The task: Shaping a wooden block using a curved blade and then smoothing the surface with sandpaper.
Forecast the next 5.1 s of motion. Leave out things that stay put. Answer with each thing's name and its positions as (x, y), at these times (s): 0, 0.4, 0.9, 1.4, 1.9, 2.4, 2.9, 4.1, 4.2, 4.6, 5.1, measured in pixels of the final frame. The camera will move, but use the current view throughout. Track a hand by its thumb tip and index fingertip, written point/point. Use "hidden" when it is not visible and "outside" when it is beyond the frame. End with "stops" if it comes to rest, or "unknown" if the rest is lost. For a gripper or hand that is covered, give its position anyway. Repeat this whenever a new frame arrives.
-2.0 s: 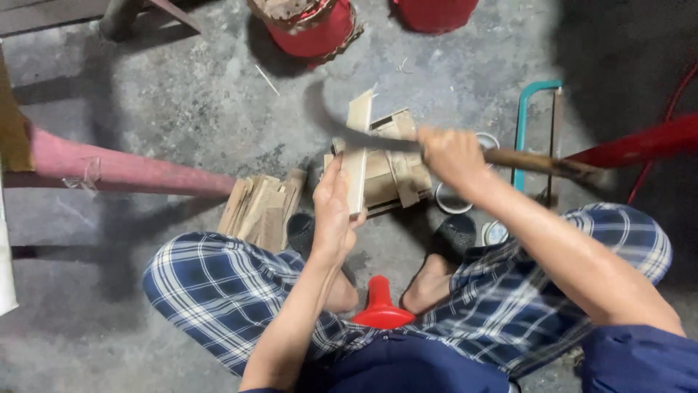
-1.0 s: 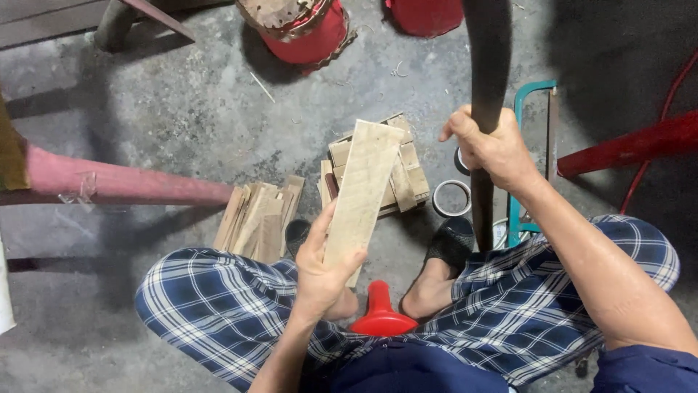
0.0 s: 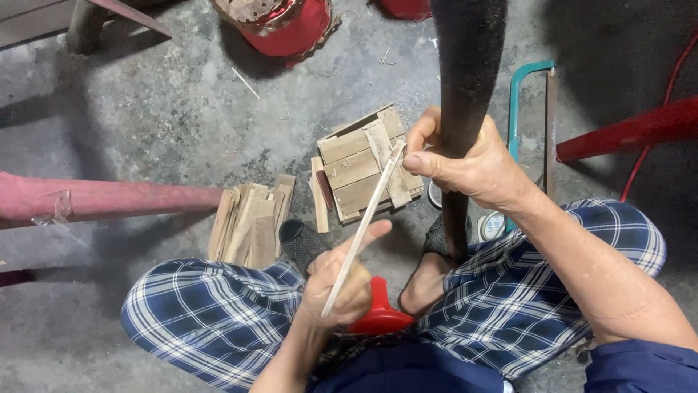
pale flat wooden block: (364, 227) (328, 142) (319, 138) (322, 144) (324, 151) (335, 158) (328, 153) (289, 142) (286, 135) (281, 130) (248, 139)
curved blade with long wooden handle: (461, 126) (402, 170) (384, 198) (389, 185) (398, 181) (417, 163) (408, 170) (482, 140) (466, 151) (441, 173) (423, 168)
left hand: (340, 259)/(384, 222) (321, 165)/(337, 168) (313, 154)/(331, 136) (314, 166)/(328, 171) (324, 166)/(316, 189) (332, 174)/(340, 173) (334, 180)/(326, 198) (274, 165)/(306, 134) (268, 163)/(305, 126) (264, 162)/(300, 121) (234, 165)/(270, 126)
right hand: (409, 163)/(415, 156) (419, 165)/(406, 163) (401, 186)/(399, 184) (399, 174)/(397, 168) (398, 162)/(393, 162) (409, 150)/(406, 150) (403, 152)/(396, 151) (470, 132)/(475, 130) (457, 151)/(463, 142) (429, 171)/(432, 159) (402, 151)/(407, 140)

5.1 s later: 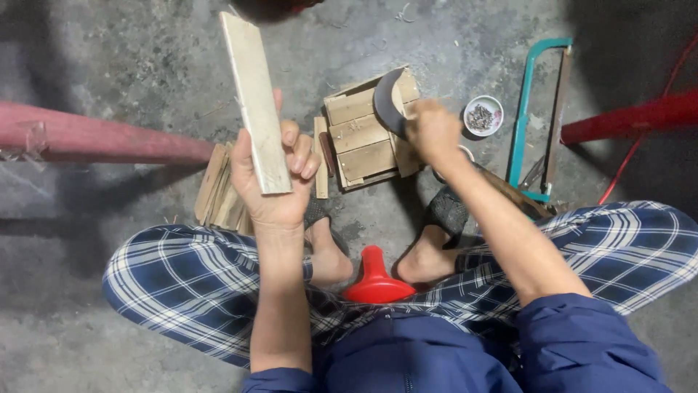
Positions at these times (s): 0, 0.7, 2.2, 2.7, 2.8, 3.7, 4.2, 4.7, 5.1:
pale flat wooden block: (256, 104) (307, 117) (337, 129) (353, 130) (358, 131) (362, 134) (373, 144) (374, 146) (364, 139)
curved blade with long wooden handle: (442, 147) (448, 159) (453, 162) (476, 150) (452, 155) (435, 165) (455, 135) (448, 135) (433, 152)
left hand: (241, 131)/(279, 91) (285, 138)/(322, 145) (322, 139)/(351, 119) (338, 132)/(361, 143) (343, 133)/(360, 152) (355, 147)/(357, 163) (358, 145)/(375, 147) (359, 142)/(371, 161) (351, 145)/(356, 169)
right hand: (410, 129)/(415, 118) (352, 132)/(350, 135) (443, 166)/(442, 145) (465, 142)/(460, 142) (450, 157)/(446, 155) (423, 158)/(427, 157) (440, 144)/(442, 136) (436, 133)/(440, 135) (424, 143)/(424, 143)

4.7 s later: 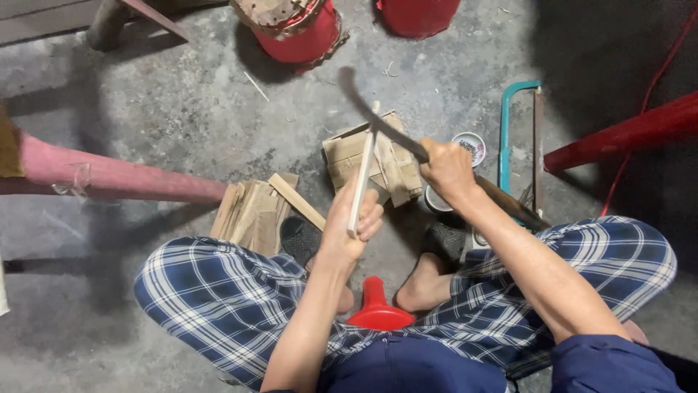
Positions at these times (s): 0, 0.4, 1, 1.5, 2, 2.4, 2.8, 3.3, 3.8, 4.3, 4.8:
pale flat wooden block: (364, 169) (356, 164) (357, 166) (369, 175) (344, 161) (338, 160) (319, 165) (329, 183) (322, 181) (320, 184) (318, 192)
curved blade with long wooden handle: (434, 162) (421, 177) (417, 175) (444, 154) (419, 186) (414, 193) (433, 179) (417, 189) (399, 202) (405, 195) (411, 191)
left hand: (352, 166)/(362, 182) (345, 169)/(349, 190) (347, 174)/(350, 194) (358, 170)/(364, 188) (346, 178)/(339, 181) (351, 168)/(312, 148) (341, 175)/(325, 162) (344, 170)/(335, 166) (338, 199)/(344, 206) (348, 180)/(344, 180) (346, 182)/(341, 179)
right hand: (424, 161)/(428, 162) (414, 169)/(413, 169) (414, 169)/(415, 167) (434, 152)/(438, 153) (401, 182)/(416, 182) (404, 187)/(410, 188) (412, 171)/(422, 180) (407, 186)/(407, 187) (400, 199)/(394, 191) (401, 190)/(396, 186) (402, 192)/(394, 185)

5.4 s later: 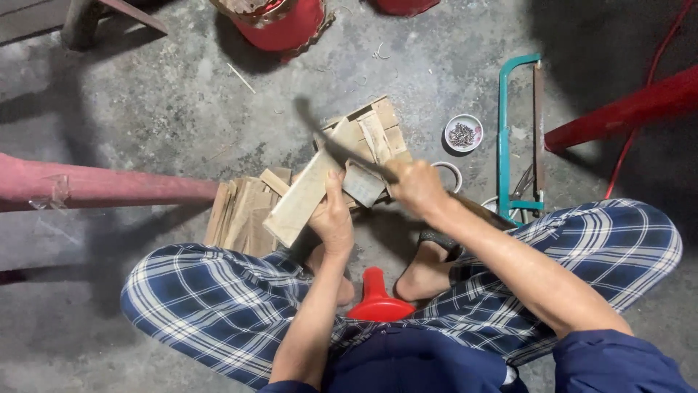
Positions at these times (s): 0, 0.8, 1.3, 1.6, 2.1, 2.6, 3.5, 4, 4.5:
pale flat wooden block: (310, 186) (309, 186) (314, 177) (315, 179) (311, 191) (303, 184) (311, 170) (329, 184) (345, 194)
curved blade with long wooden handle: (404, 182) (400, 174) (384, 192) (392, 190) (410, 174) (438, 155) (422, 179) stops
red sandpaper with grey back: (363, 184) (363, 184) (363, 184) (363, 184) (363, 184) (363, 184) (352, 184) (300, 145) hidden
left hand: (335, 178)/(328, 171) (333, 177)/(327, 170) (336, 184)/(333, 178) (336, 172)/(334, 174) (338, 174)/(337, 171) (325, 175)/(319, 174) (320, 173)/(300, 155) (316, 167)/(300, 152) (328, 178)/(316, 155)
right hand: (397, 176)/(391, 177) (394, 172)/(392, 176) (386, 191)/(380, 184) (396, 188)/(385, 177) (396, 178)/(395, 174) (427, 153)/(429, 154) (384, 182)/(377, 165) (378, 149)/(358, 134) (366, 171)/(340, 169)

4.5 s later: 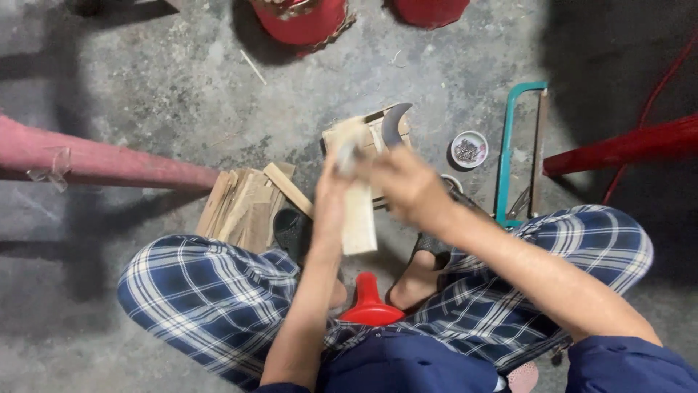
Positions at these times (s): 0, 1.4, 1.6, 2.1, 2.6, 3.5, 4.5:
pale flat wooden block: (353, 191) (345, 190) (347, 187) (338, 185) (358, 176) (335, 179) (324, 171)
red sandpaper with grey back: (351, 159) (364, 188) (379, 155) (366, 206) (421, 98) (400, 173) (379, 174)
left hand: (340, 173)/(328, 148) (337, 177)/(319, 148) (339, 172)/(325, 141) (339, 170)/(317, 142) (350, 171)/(351, 142) (364, 177)/(349, 166) (354, 167)/(337, 150)
right hand: (383, 169)/(357, 165) (372, 193)/(361, 192) (368, 175)/(355, 169) (364, 199)/(359, 196) (444, 102)/(414, 103) (396, 145)/(393, 137) (382, 173)/(368, 148)

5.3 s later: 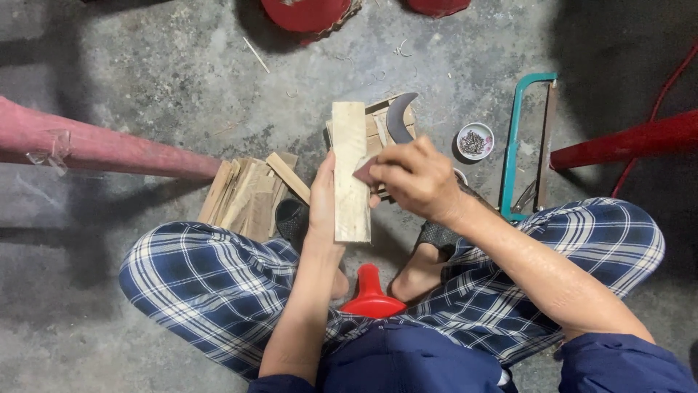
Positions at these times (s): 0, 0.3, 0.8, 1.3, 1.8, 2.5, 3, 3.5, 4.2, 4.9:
pale flat wooden block: (351, 172) (353, 175) (351, 182) (347, 189) (351, 197) (356, 199) (350, 198) (344, 198) (355, 189) (354, 185)
red sandpaper with grey back: (369, 171) (364, 181) (368, 173) (374, 165) (380, 160) (390, 132) (390, 135) (390, 133) (389, 117) (385, 119)
left hand: (324, 146)/(361, 154) (330, 149)/(362, 160) (330, 154)/(361, 164) (335, 164)/(359, 169) (337, 172)/(363, 170) (337, 176)/(364, 175) (331, 174)/(358, 171) (326, 174)/(355, 173) (332, 163)/(365, 170) (333, 162)/(365, 164)
right hand: (379, 170)/(368, 174) (371, 181)/(369, 182) (379, 167)/(370, 171) (374, 178)/(370, 165) (386, 166)/(376, 160) (390, 157)/(379, 149) (387, 156)/(375, 148) (384, 153)/(374, 147) (387, 135)/(372, 132) (388, 136)/(369, 136)

